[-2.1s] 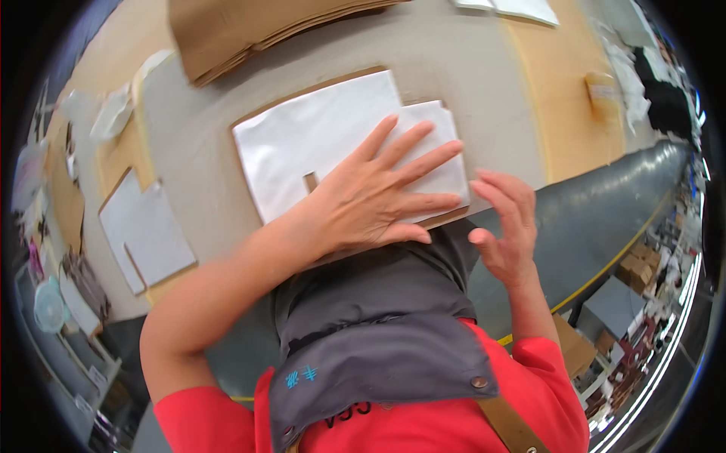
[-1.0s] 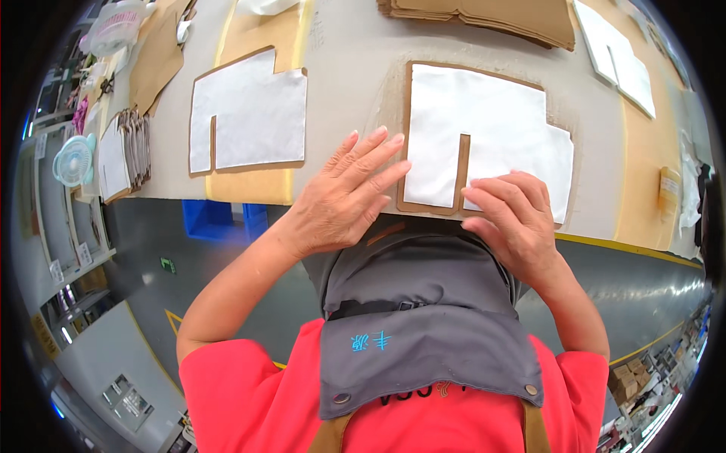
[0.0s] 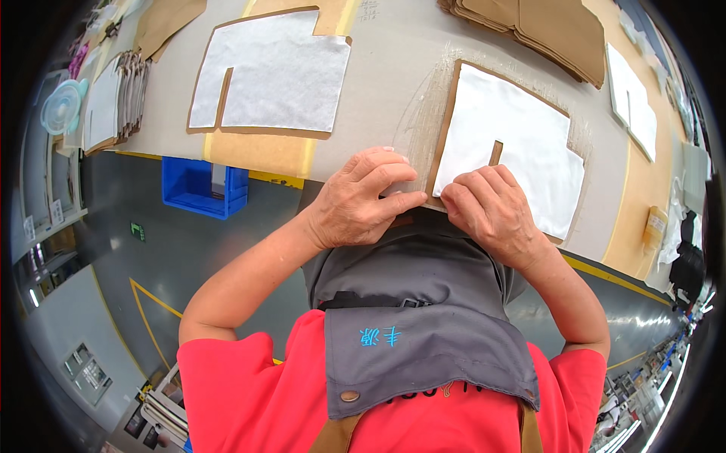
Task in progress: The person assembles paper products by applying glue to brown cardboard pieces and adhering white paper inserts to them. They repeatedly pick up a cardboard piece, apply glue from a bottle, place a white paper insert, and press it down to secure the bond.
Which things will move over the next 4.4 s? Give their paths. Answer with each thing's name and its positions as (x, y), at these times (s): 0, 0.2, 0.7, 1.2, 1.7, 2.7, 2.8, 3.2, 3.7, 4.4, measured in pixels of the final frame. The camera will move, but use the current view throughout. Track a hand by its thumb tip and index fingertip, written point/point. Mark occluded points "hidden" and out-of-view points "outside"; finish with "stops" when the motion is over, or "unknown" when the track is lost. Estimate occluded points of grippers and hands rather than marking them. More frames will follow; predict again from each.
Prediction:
left hand: (392, 204)/(422, 198) (391, 205)/(423, 197) (424, 212)/(449, 180) (420, 214)/(445, 183) (438, 113)/(470, 89) (420, 201)/(441, 148) (418, 203)/(438, 151) (430, 211)/(466, 194) (435, 203)/(476, 175) (460, 167)/(455, 107)
right hand: (454, 203)/(456, 194) (455, 205)/(454, 195) (462, 205)/(472, 138) (451, 175)/(458, 98) (456, 178)/(456, 105) (455, 253)/(429, 180) (454, 264)/(426, 191) (493, 266)/(496, 192) (497, 256)/(506, 177) (527, 191)/(570, 164)

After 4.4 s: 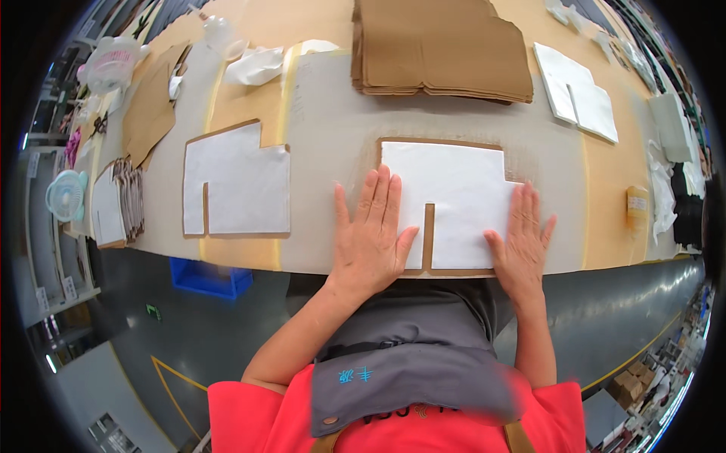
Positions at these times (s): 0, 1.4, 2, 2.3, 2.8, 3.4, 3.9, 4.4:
white slotted paper insert: (451, 207) (446, 205) (443, 202) (451, 207) (474, 243) (603, 256) (571, 209) (578, 205)
left hand: (410, 230)/(392, 178) (384, 196)/(381, 157) (386, 180)/(403, 157) (376, 175)/(400, 161) (368, 165)/(399, 150) (346, 171)/(384, 148) (376, 204)/(415, 191) (531, 230)/(545, 219)
right hand: (483, 231)/(522, 189) (424, 155)/(418, 153) (427, 176)/(426, 142) (428, 168)/(414, 150) (499, 287)/(493, 287) (654, 202)/(653, 184) (568, 148)/(583, 123) (581, 136)/(597, 119)

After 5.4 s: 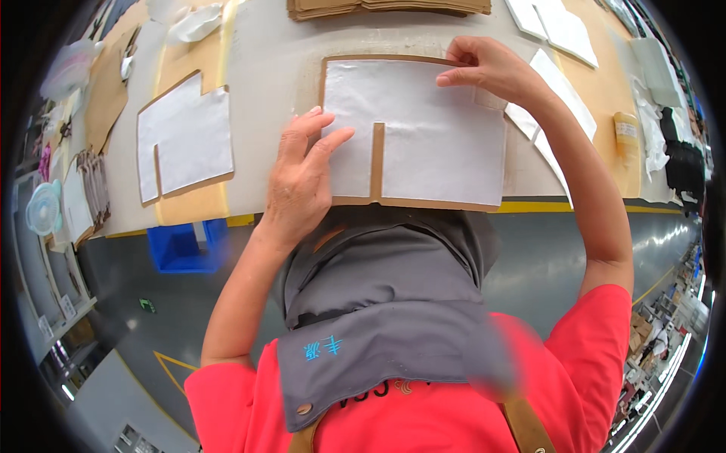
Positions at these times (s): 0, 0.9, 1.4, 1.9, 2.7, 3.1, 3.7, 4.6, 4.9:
brown cardboard piece with white lining: (411, 130) (192, 154) (180, 136) stops
plain brown cardboard piece: outside outside outside outside outside outside outside (400, 125) (400, 125)
left hand: (315, 153)/(346, 131) (126, 178)/(126, 156) (139, 147)/(132, 137) (158, 132)/(153, 117) (175, 118)/(170, 102) outside outside (441, 186)/(449, 147) (481, 186)/(482, 168)
right hand: (438, 83)/(460, 73) (197, 91)/(197, 61) (336, 7)/outside (331, 11)/(332, 8) (330, 11)/(338, 9) outside outside (443, 163)/(499, 93) (480, 171)/(546, 116)

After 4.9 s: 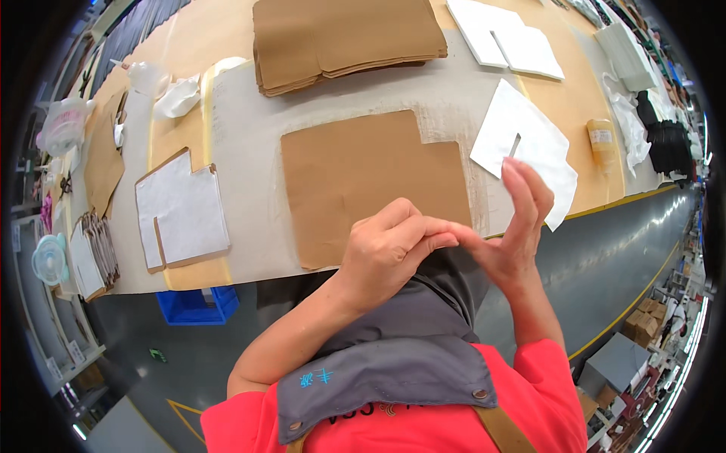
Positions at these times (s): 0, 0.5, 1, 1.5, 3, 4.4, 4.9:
amber glue squeeze bottle: (600, 139) (600, 137) (604, 148) (422, 138) (489, 166) (547, 183) (556, 229)
left hand: (449, 240)/(447, 224) (416, 211)/(417, 155) (386, 280)/(390, 222) (314, 231)/(304, 207) (305, 233)/(302, 213) (296, 229)/(295, 212) (298, 225)/(299, 211)
right hand: (447, 225)/(501, 165) (595, 126)/(596, 128) (630, 174)/(605, 136) (402, 188)/(441, 83) (455, 211)/(511, 132) (540, 208)/(571, 161) (549, 256)/(579, 204)

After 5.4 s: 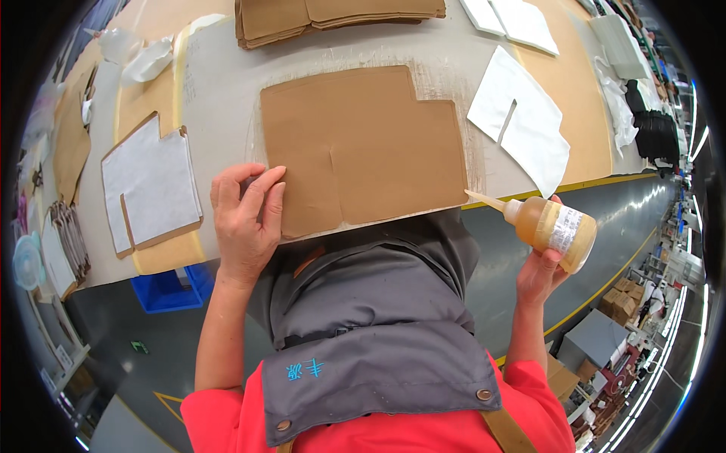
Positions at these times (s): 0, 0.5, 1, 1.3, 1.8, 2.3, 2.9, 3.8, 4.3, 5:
amber glue squeeze bottle: (552, 230) (527, 227) (479, 227) (508, 188) (417, 160) (446, 143) (466, 199) (426, 124) (442, 169) (401, 166)
left hand: (278, 186)/(278, 171) (278, 185)/(279, 170) (283, 184)/(282, 168) (268, 183)/(276, 166) (263, 196)/(280, 169) (270, 197)/(278, 171) (261, 193)/(279, 167) (259, 198)/(278, 171) (264, 196)/(275, 171) (256, 195)/(267, 167)
right hand: (554, 254)/(571, 208) (544, 249)/(537, 207) (495, 254)/(499, 194) (559, 215)/(515, 164) (405, 217)/(473, 110) (449, 182)/(495, 103) (469, 241)/(499, 148) (456, 152)/(472, 88) (468, 199)/(479, 122) (463, 172)/(422, 127)

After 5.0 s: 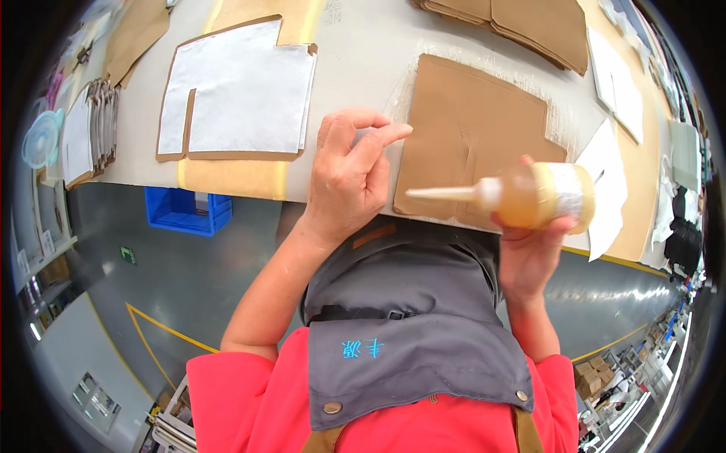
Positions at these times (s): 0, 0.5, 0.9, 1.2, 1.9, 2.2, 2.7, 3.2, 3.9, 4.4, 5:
white slotted paper insert: (605, 183) (605, 183) (605, 183) (605, 183) (605, 183) (605, 183) (607, 192) (635, 213) (534, 177) (501, 157) (503, 152)
amber glue squeeze bottle: (542, 197) (546, 77) (542, 129) (529, 190) (625, 223) (653, 212) stops
left hand: (370, 152)/(402, 132) (362, 154)/(401, 132) (368, 156)/(401, 130) (361, 147)/(402, 126) (354, 144)/(392, 125) (346, 139)/(378, 121) (385, 146)/(435, 131) (610, 181)/(609, 160) (483, 145)/(483, 134) (436, 132)/(442, 114) (445, 123)/(445, 107)
right hand: (574, 222)/(544, 164) (564, 93)/(547, 68) (565, 152)/(552, 110) (543, 224)/(546, 149) (646, 255)/(632, 201) (653, 196)/(657, 202) (603, 152)/(609, 147) (627, 186)/(631, 184) (561, 220)/(551, 204) (551, 190)/(547, 174) (547, 185)/(545, 171)

